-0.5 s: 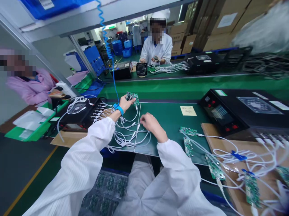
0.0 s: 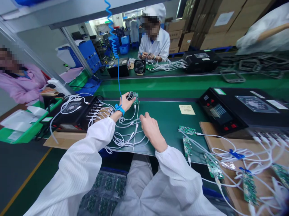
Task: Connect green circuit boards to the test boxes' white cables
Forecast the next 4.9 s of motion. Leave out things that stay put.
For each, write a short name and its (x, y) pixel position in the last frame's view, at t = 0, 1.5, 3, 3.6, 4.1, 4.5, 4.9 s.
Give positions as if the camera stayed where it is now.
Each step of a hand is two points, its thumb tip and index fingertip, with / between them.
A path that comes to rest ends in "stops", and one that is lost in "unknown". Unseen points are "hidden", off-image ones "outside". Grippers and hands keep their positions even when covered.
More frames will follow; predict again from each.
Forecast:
bunch of green circuit boards: (131, 96) (134, 100) (124, 93) (125, 96) (129, 116) (128, 116) (124, 107)
white test cable: (133, 116) (137, 115) (134, 113) (133, 115) (136, 113) (138, 110) (138, 110)
left hand: (135, 98)/(133, 98) (140, 100)/(138, 100) (132, 95)/(129, 95) (133, 96)/(130, 97) (133, 124)/(129, 119) (132, 123)/(130, 120) (131, 118)/(125, 114)
right hand: (143, 120)/(140, 121) (142, 99)/(140, 98) (134, 106)/(133, 107) (133, 107)/(132, 110) (135, 105)/(136, 107) (135, 121)/(140, 125) (128, 111)/(128, 115)

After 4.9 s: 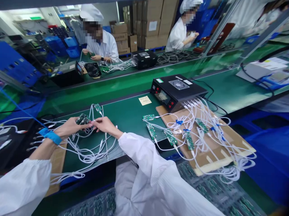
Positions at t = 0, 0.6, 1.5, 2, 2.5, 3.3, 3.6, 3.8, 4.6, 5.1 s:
bunch of green circuit boards: (82, 119) (78, 109) (76, 110) (75, 109) (78, 109) (83, 110) (88, 111) (91, 110) (90, 111) (87, 110)
green circuit board: hidden (85, 115) (86, 115) (86, 115) (88, 115) (91, 112) (96, 111) (99, 111) (102, 113) (99, 112)
white test cable: (91, 130) (86, 133) (88, 133) (89, 133) (90, 132) (93, 129) (95, 129) (97, 128) (98, 128) (97, 131)
left hand: (94, 127)/(87, 126) (84, 108)/(85, 108) (84, 106)/(86, 107) (83, 106)/(85, 107) (88, 108)/(84, 109) (93, 113)/(86, 109) (96, 115)/(88, 111) (99, 116)/(89, 111) (98, 111)/(96, 109) (94, 109)/(91, 106)
right hand: (90, 122)/(91, 125) (85, 124)/(87, 125) (85, 125)/(87, 126) (86, 126)/(87, 126) (88, 121)/(89, 122) (92, 119)/(93, 121) (90, 121)/(94, 122) (93, 118)/(97, 117) (97, 116)/(102, 118) (99, 112)/(100, 110)

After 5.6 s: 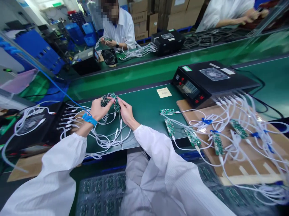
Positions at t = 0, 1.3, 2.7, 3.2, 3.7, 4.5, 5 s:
bunch of green circuit boards: (105, 101) (111, 101) (129, 102) (129, 103) stops
left hand: (114, 100)/(113, 100) (118, 101)/(116, 101) (129, 95)/(126, 90) (131, 98)/(128, 96) (131, 96)/(130, 95) (172, 73)/(172, 73) (162, 109)/(159, 109)
right hand: (118, 98)/(115, 97) (119, 99)/(118, 99) (161, 153)/(154, 149) (154, 155)/(148, 153) (154, 155)/(149, 153) (136, 129)/(134, 123) (166, 156)/(162, 147)

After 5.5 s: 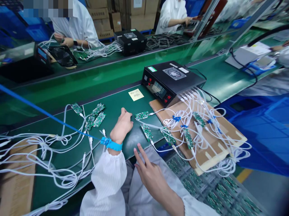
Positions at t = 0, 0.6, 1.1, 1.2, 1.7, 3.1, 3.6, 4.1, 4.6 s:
green circuit board: (142, 115) (142, 115) (142, 115) (142, 114) (141, 107) (141, 94) (144, 89) (133, 98) (130, 113)
white test cable: (157, 112) (157, 112) (157, 112) (157, 112) hidden (152, 100) (153, 94) (151, 104) (157, 107)
left hand: (131, 122)/(132, 117) (133, 123)/(131, 115) (136, 120)/(135, 115) (136, 118)/(136, 115) (143, 109)/(146, 104) (141, 91)/(144, 93) (140, 86)/(141, 84) (133, 95)/(135, 94) (136, 110)/(133, 108)
right hand: (138, 163)/(133, 150) (138, 163)/(132, 149) (157, 142)/(154, 139) (152, 130)/(153, 128) (144, 109)/(148, 109) (147, 101)/(149, 101) (150, 96)/(150, 96) (147, 104)/(148, 100) (144, 127)/(146, 126)

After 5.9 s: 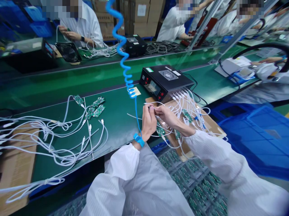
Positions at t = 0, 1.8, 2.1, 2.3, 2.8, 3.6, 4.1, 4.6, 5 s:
green circuit board: (148, 106) hidden (140, 102) (140, 101) (138, 99) (140, 97) (143, 95) (129, 89) (130, 89)
green circuit board: (152, 109) (149, 109) (149, 109) (147, 107) (146, 104) (147, 102) (149, 100) (133, 92) (136, 96)
white test cable: hidden hidden hidden (150, 112) (149, 111) (150, 108) (151, 107) (151, 108) (139, 133)
right hand: (155, 108)/(160, 113) (149, 117)/(150, 118) (150, 116)/(151, 119) (151, 115)/(152, 118) (149, 115)/(150, 117) (151, 110)/(151, 113) (151, 107)/(150, 111) (150, 108)/(150, 116) (149, 119)/(148, 120)

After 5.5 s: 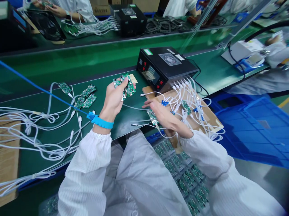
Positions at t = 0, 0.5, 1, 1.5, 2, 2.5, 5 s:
green circuit board: (121, 81) (108, 83) (111, 85) (112, 88) (109, 87) (111, 88) (46, 105)
green circuit board: (129, 88) (118, 90) (122, 92) (122, 94) (119, 94) (121, 95) (65, 111)
left hand: (131, 75)/(129, 78) (119, 74)/(118, 81) (121, 79)/(120, 82) (122, 82)/(124, 84) (118, 80)/(119, 83) (119, 82)/(120, 85) (50, 93)/(63, 94)
right hand: (146, 106)/(143, 105) (148, 110)/(144, 112) (144, 114)/(142, 114) (139, 110)/(140, 111) stops

